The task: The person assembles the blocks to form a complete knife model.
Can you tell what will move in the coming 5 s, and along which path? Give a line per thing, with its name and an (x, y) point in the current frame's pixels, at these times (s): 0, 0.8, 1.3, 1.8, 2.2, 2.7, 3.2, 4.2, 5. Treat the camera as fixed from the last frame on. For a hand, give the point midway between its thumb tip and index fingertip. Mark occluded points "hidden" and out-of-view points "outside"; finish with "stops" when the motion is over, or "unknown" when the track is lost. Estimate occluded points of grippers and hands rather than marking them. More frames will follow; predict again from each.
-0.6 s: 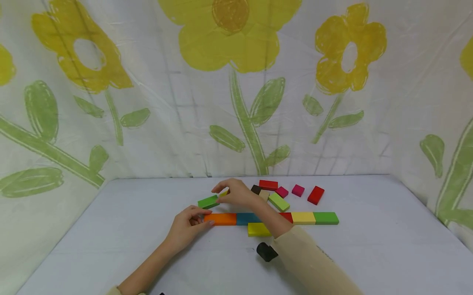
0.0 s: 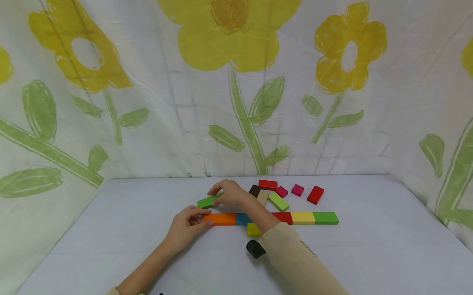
green rectangular block: (208, 202) (210, 200) (214, 196) (223, 195) (229, 197) (236, 206) (248, 220) (261, 239) (261, 240)
right hand: (207, 200) (208, 199) (212, 196) (221, 195) (228, 197) (236, 208) (248, 221) (259, 239) (260, 242)

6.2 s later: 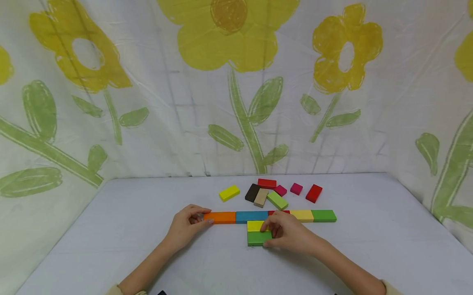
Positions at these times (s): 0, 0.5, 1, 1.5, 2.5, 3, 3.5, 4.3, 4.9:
right hand: (259, 239) (259, 239) (260, 233) (254, 218) (227, 188) (222, 188) (222, 193) stops

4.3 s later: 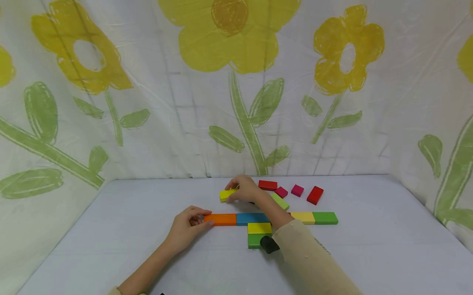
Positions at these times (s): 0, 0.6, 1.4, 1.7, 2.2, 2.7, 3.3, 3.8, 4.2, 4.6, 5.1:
yellow rectangular block: (230, 195) (231, 194) (235, 201) (240, 209) (250, 222) (261, 236) (262, 248) (262, 253) stops
right hand: (223, 196) (224, 194) (228, 203) (233, 211) (243, 223) (252, 239) (253, 249) stops

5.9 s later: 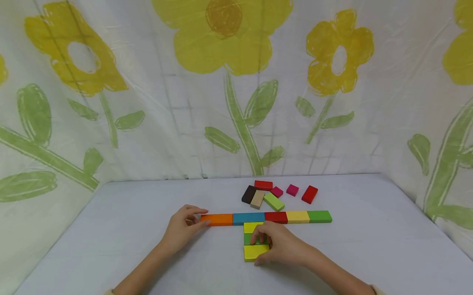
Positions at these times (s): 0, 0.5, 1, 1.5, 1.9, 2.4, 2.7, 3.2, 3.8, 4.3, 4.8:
lime green rectangular block: (273, 202) (273, 202) (273, 202) (273, 202) (274, 201) (274, 201) (275, 200) (276, 197) (278, 210) (279, 220) (279, 225)
left hand: (205, 218) (216, 217) (242, 224) (252, 235) (253, 241) stops
right hand: (249, 252) (256, 236) (266, 204) (272, 197) (271, 203) (271, 203) (273, 202) (273, 200) (275, 212) (276, 221) (276, 226)

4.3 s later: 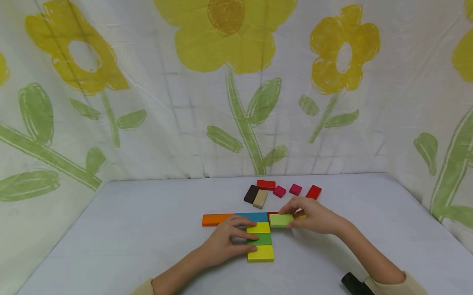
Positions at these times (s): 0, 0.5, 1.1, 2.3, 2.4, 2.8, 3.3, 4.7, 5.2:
right hand: (279, 221) (279, 226) (277, 228) (279, 227) (280, 227) (283, 223) (295, 208) (311, 196) (313, 197)

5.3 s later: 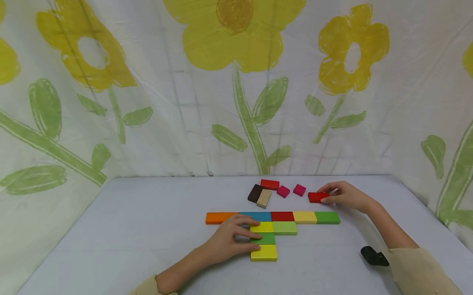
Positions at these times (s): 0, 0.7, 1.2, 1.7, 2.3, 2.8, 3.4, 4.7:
red rectangular block: (319, 197) (317, 195) (312, 202) (304, 211) (295, 227) (290, 234) (288, 238) (287, 239)
right hand: (317, 198) (314, 197) (309, 204) (302, 213) (294, 228) (287, 235) (285, 239) (283, 239)

